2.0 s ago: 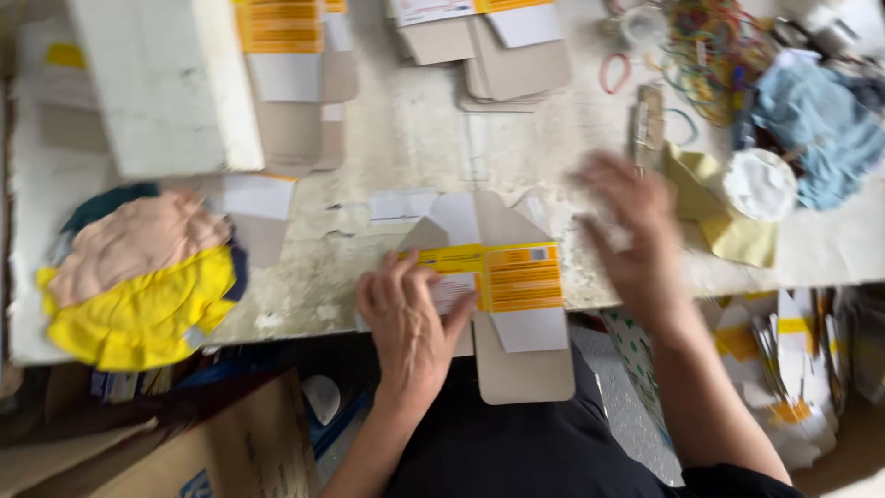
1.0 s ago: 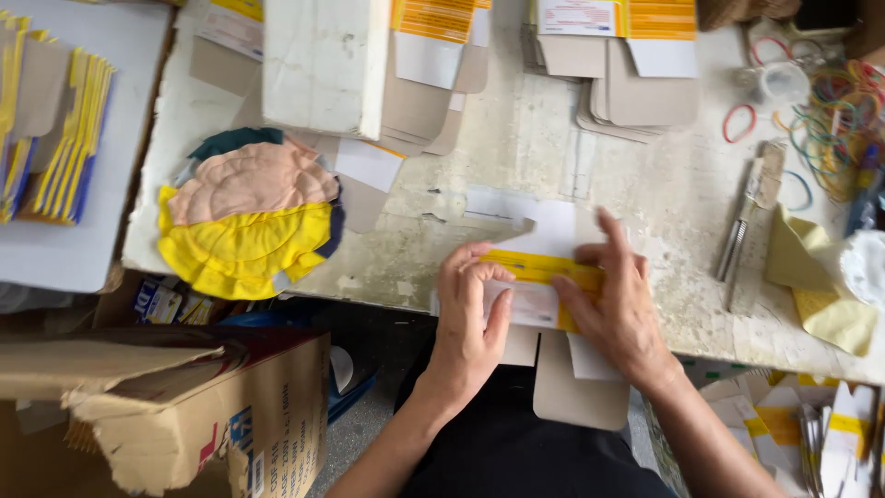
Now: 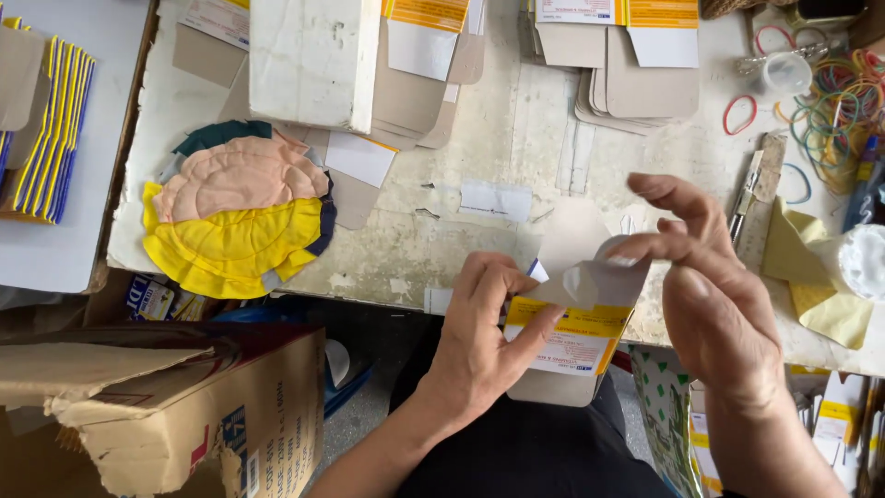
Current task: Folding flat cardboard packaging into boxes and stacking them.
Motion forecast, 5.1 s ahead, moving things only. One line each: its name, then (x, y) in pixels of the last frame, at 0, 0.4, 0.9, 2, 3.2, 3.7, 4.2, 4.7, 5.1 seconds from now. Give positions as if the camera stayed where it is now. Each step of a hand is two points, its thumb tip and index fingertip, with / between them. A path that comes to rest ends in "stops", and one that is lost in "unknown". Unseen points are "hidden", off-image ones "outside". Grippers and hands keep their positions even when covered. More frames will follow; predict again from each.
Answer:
white rectangular block: (314, 53) (314, 53) (314, 53) (314, 53) (314, 53) outside (318, 27) stops
yellow and white carton: (574, 321) (580, 329) (577, 327) (561, 351) (499, 201) (436, 19) (387, 23) stops
yellow and white carton: (618, 19) (618, 19) (618, 19) (618, 19) (618, 19) (618, 19) (604, 5) (551, 265) (562, 287)
left hand: (557, 311)/(529, 292) (564, 326)/(539, 302) (564, 326)/(538, 300) (508, 311)/(512, 321) (432, 171)/(380, 102) (348, 46)/outside (384, 53)/outside (517, 228)/(514, 183) (523, 249)/(511, 291)
right hand: (683, 273)/(637, 250) (653, 290)/(583, 275) (788, 317)/(668, 338) (628, 270)/(675, 202) (580, 137)/(670, 10) outside (616, 59)/outside (621, 294)/(692, 213) (612, 256)/(662, 195)

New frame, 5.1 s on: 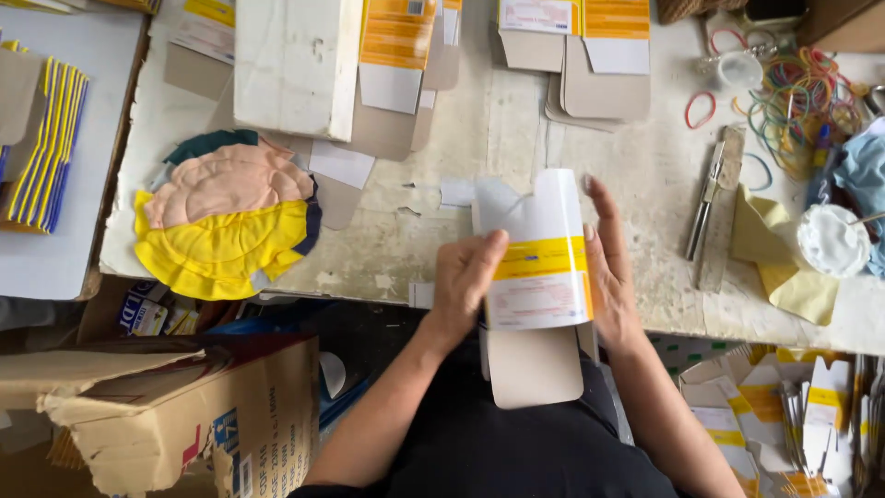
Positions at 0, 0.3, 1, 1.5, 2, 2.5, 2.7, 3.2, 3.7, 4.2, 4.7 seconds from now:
yellow and white carton: (536, 279) (534, 277) (525, 287) (521, 283) (518, 282) (546, 285) (574, 277) (545, 316) (537, 322) (511, 308) (498, 299)
left hand: (498, 246)/(491, 288) (487, 257)/(477, 223) (481, 272)/(474, 228) (509, 298)/(471, 240) (508, 293)/(469, 266) (487, 269)/(484, 246) (528, 258)/(538, 248) (490, 276)/(495, 272) (482, 274)/(484, 274) (468, 270)/(466, 248) (428, 260)/(440, 243)
right hand: (584, 250)/(626, 192) (556, 266)/(616, 194) (604, 247)/(628, 197) (614, 231)/(581, 220) (512, 256)/(474, 231) (550, 270)/(596, 208) (603, 260)/(671, 216) (568, 289)/(615, 247) (579, 260)/(607, 204) (508, 236)/(511, 185) (542, 215)/(560, 162)

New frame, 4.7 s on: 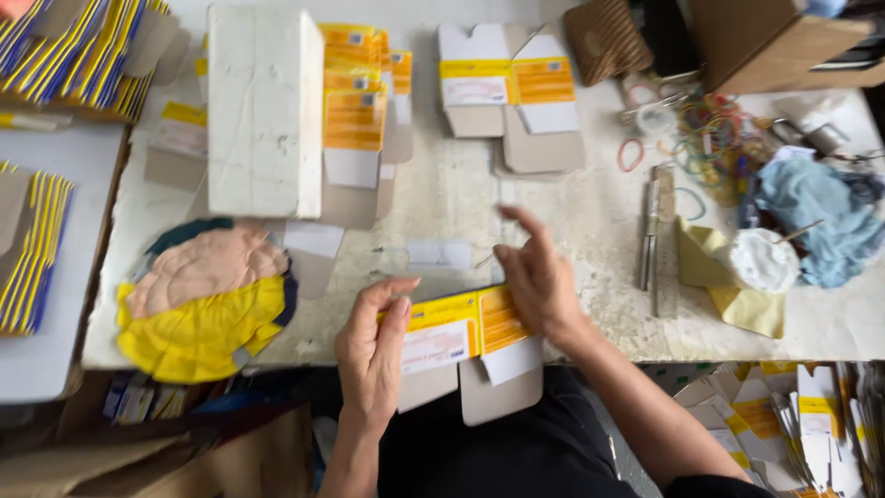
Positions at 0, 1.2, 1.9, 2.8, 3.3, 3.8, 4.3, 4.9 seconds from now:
yellow and white carton: (467, 329) (327, 130) stops
yellow and white carton: (507, 83) (507, 83) (515, 82) (506, 310) (494, 314) stops
left hand: (399, 301)/(409, 284) (323, 142)/(244, 70) (323, 144)/(237, 87) (475, 290)/(479, 310) (447, 295)/(447, 279) (458, 291)/(426, 233) (497, 322)/(449, 259) (495, 323)/(447, 265)
right hand: (502, 248)/(508, 199) (386, 103)/(398, 14) (544, 125)/(599, 60) (571, 271)/(597, 221) (511, 294)/(554, 226) (533, 282)/(568, 219) (739, 265)/(720, 240) (579, 259)/(567, 239)

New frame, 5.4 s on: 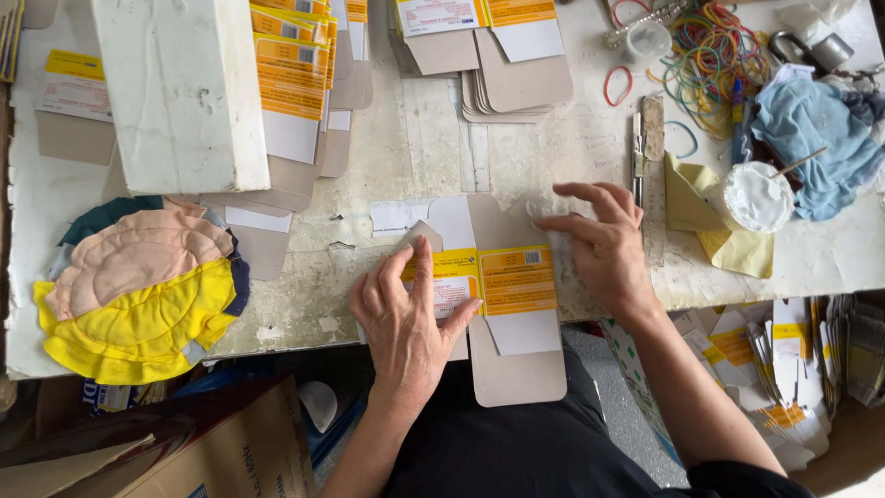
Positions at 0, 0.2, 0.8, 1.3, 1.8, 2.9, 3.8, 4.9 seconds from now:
white rectangular block: (184, 83) (184, 83) (184, 83) (184, 83) (184, 83) (184, 83) (185, 62) (204, 82)
yellow and white carton: (478, 285) (479, 282) (482, 290) (480, 321) (475, 320) (400, 151) (274, 72) (274, 72)
yellow and white carton: (480, 17) (480, 17) (480, 17) (480, 17) (480, 17) (480, 17) (487, 2) (494, 279)
left hand: (479, 304)/(420, 244) (477, 303)/(417, 249) (441, 293)/(422, 280) (437, 305)/(433, 282) (412, 299)/(410, 288) (270, 114)/(180, 65) (257, 97)/(142, 27) (445, 246)/(463, 266)
right hand: (575, 231)/(541, 222) (506, 234)/(481, 215) (506, 265)/(553, 199) (500, 292)/(519, 234) (510, 251)/(502, 198) (455, 94)/outside (496, 45)/outside (587, 249)/(603, 189)

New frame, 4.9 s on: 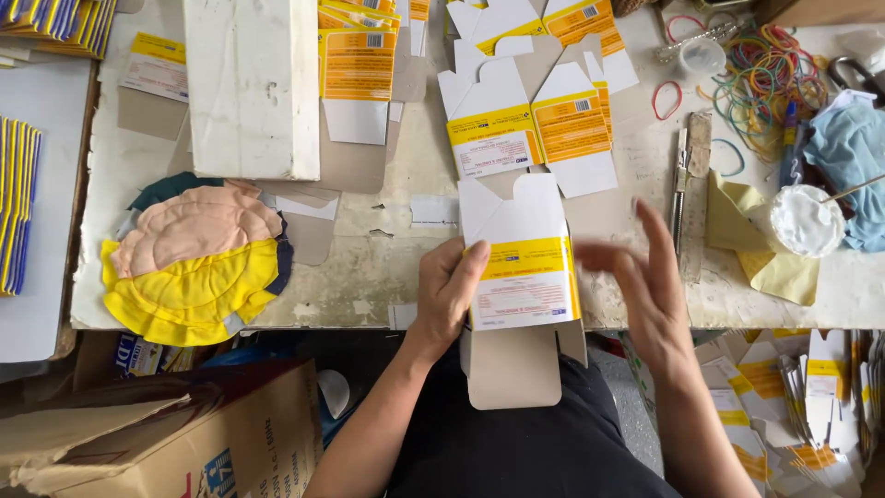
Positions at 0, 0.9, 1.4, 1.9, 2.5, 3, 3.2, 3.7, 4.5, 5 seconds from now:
yellow and white carton: (523, 281) (538, 286) (512, 280) (514, 277) (516, 277) (509, 278) (517, 281) (529, 302) (523, 318) (480, 291)
left hand: (478, 244)/(493, 265) (501, 267)/(475, 204) (472, 270)/(469, 227) (510, 292)/(461, 235) (507, 293)/(460, 236) (504, 294)/(463, 265) (497, 296)/(461, 266) (495, 294)/(495, 283) (466, 280)/(467, 283) (419, 271)/(417, 244)
right hand: (619, 260)/(640, 202) (587, 271)/(656, 191) (870, 272)/(833, 240) (616, 226)/(605, 204) (607, 226)/(573, 215) (504, 263)/(468, 235) (546, 252)/(530, 216) (565, 260)/(606, 208) (558, 252)/(557, 206) (504, 210)/(489, 169)

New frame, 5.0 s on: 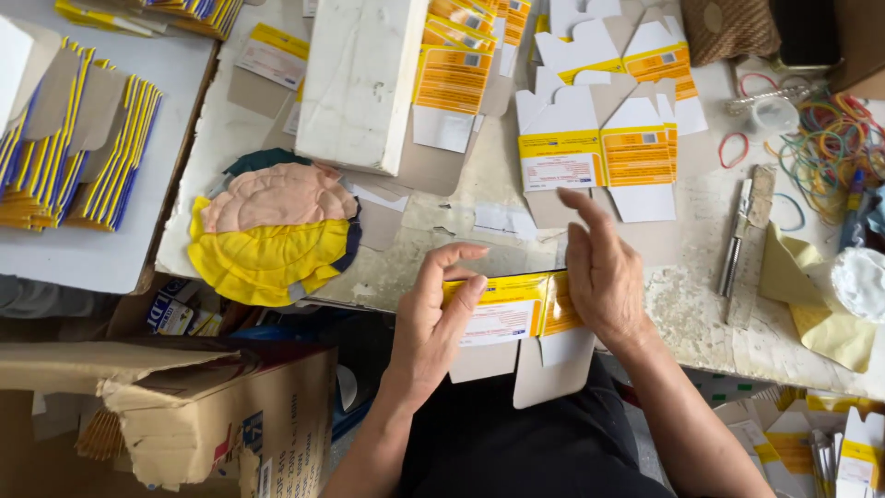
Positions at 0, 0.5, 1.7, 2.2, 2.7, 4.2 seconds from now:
yellow and white carton: (532, 310) (515, 232) (416, 61) stops
yellow and white carton: (599, 159) (599, 159) (608, 173) (583, 289) (576, 315) (563, 299)
left hand: (482, 280)/(484, 255) (410, 180)/(391, 129) (416, 102)/(366, 29) (536, 262)/(533, 218) (554, 276)/(561, 230) (537, 294)/(534, 250)
right hand: (565, 238)/(558, 196) (547, 223)/(578, 111) (615, 203)/(697, 113) (655, 265)/(737, 204) (638, 244)/(693, 189) outside

